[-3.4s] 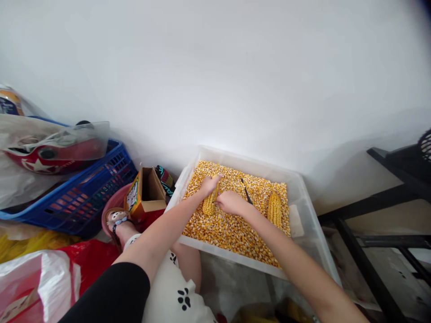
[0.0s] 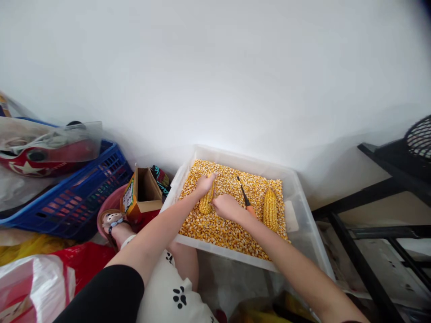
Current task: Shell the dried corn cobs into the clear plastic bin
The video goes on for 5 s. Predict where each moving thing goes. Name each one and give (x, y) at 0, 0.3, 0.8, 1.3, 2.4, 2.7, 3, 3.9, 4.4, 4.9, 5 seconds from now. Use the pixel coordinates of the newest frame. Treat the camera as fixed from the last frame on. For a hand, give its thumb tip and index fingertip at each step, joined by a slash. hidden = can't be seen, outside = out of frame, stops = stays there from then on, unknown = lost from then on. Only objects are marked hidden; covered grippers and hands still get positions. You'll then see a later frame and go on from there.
small green-handled screwdriver: hidden hidden (216, 203) (214, 207) hidden hidden (215, 203) hidden hidden (221, 199) (224, 195)
left hand: (216, 174)/(213, 182) (221, 176)/(215, 184) (217, 173)/(213, 181) (216, 174)/(215, 182) (219, 176)/(214, 185) (221, 177)/(216, 185) (219, 175)/(214, 183) (230, 182)/(221, 189) (232, 185)/(223, 192) (224, 177)/(216, 185) (223, 176)/(214, 184)
right hand: (214, 206)/(216, 208) (214, 204)/(215, 204) (217, 206)/(217, 208) (219, 212)/(218, 213) (213, 208)/(214, 209) (215, 207)/(215, 209) (216, 204)/(218, 207) (217, 208)/(217, 213) (218, 211)/(216, 215) (216, 203)/(217, 203) (215, 197)/(217, 199)

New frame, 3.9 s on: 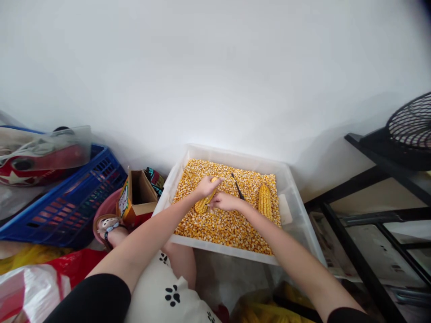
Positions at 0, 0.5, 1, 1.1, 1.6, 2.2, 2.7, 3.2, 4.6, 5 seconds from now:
left hand: (223, 180)/(214, 187) (225, 183)/(217, 190) (217, 175)/(209, 184) (216, 175)/(208, 183) (214, 174)/(208, 182) stops
right hand: (211, 207)/(212, 212) (213, 209)/(211, 213) (210, 202)/(211, 202) (209, 196)/(211, 197) (211, 187)/(214, 193) stops

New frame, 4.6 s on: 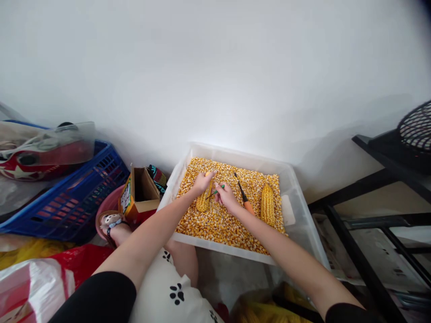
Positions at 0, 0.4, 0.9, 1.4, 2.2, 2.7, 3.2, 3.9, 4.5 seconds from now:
small green-handled screwdriver: (220, 188) (219, 190) (219, 197) (215, 206) (215, 207) (214, 207) (212, 207) hidden hidden
right hand: (216, 184)/(217, 191) (215, 186)/(216, 191) (211, 199)/(215, 202) (216, 208)/(222, 215) (215, 208)/(220, 216) (214, 210)/(216, 216) (213, 210)/(215, 212) (213, 212)/(213, 213) (209, 208)/(210, 210)

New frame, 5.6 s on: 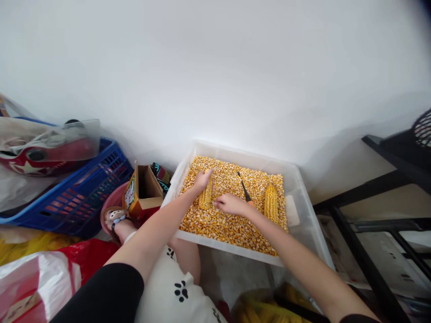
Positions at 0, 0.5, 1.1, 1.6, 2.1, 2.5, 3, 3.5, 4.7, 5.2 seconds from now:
left hand: (213, 169)/(212, 177) (213, 170)/(212, 178) (224, 174)/(217, 182) (218, 171)/(215, 179) (214, 169)/(215, 177) stops

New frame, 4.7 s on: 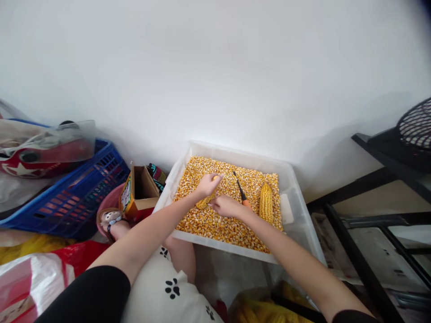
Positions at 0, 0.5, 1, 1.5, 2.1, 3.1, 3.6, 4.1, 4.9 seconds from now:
dried yellow corn cob: (207, 197) (206, 198) (208, 198) (206, 198) (204, 193) (204, 191) (203, 176) (222, 165) (214, 178)
small green-handled screwdriver: hidden hidden hidden hidden (209, 205) (212, 202) (227, 185) (243, 173) (228, 171)
left hand: (223, 176)/(217, 185) (223, 177)/(218, 185) (223, 178)/(218, 186) (222, 179)/(218, 187) (214, 169)/(212, 178) (210, 167)/(209, 176) (186, 156)/(198, 161) (208, 158)/(219, 161) (220, 165)/(221, 166)
right hand: (213, 207)/(215, 211) (212, 208)/(216, 213) (212, 207)/(212, 210) (210, 208)/(213, 210) (209, 206)/(212, 208) (212, 204)/(214, 206) (223, 183)/(226, 193) (240, 161)/(238, 169) (227, 172)/(223, 174)

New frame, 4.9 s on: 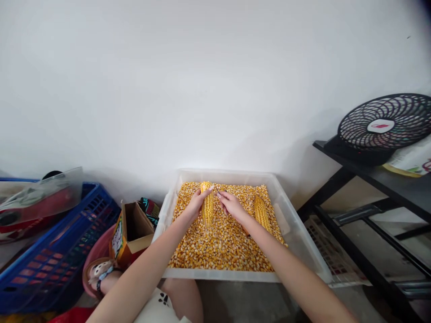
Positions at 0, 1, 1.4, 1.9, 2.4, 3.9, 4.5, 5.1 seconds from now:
small green-handled screwdriver: (220, 194) (223, 200) (222, 203) (229, 201) (226, 204) (228, 209) (229, 223) (229, 223)
left hand: (211, 190)/(212, 190) (214, 203)/(208, 192) (213, 206)/(208, 192) (215, 209)/(210, 194) (215, 211)/(211, 196) (220, 206)/(215, 199) (214, 190)/(219, 192) (209, 187)/(213, 183)
right hand: (219, 195)/(216, 197) (220, 199)/(216, 199) (220, 202)/(218, 205) (224, 202)/(226, 209) (223, 206)/(226, 214) (225, 210)/(226, 214) (221, 189)/(214, 188) (219, 186)/(209, 184)

